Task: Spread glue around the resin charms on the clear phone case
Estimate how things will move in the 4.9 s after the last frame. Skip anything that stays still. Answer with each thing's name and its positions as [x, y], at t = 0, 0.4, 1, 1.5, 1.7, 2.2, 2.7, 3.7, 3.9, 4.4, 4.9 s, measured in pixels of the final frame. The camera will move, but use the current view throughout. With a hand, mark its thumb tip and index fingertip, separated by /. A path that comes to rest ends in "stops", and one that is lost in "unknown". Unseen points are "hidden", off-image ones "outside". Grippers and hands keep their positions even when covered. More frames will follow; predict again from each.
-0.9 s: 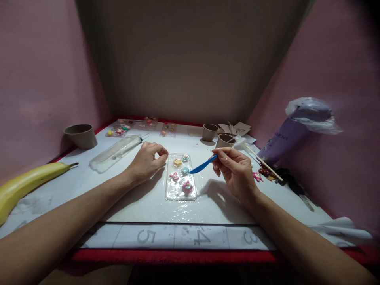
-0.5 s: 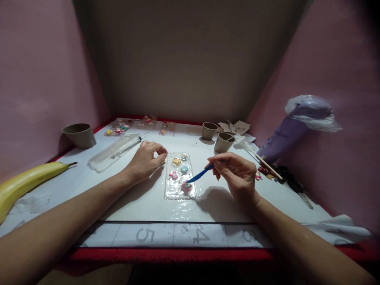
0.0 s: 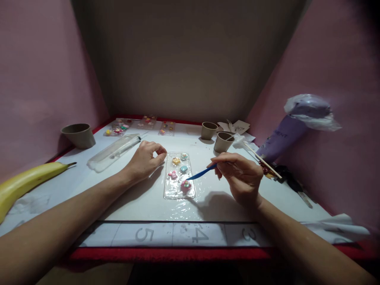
right hand: [218, 164]/[213, 160] [220, 165]/[215, 160] [218, 166]/[213, 162] [216, 167]/[211, 163] [215, 168]/[210, 163] [217, 167]/[211, 163] [216, 168]/[210, 164] [214, 168]/[209, 164] [213, 168]/[207, 164] [218, 170]/[213, 164] [216, 173]/[212, 166]

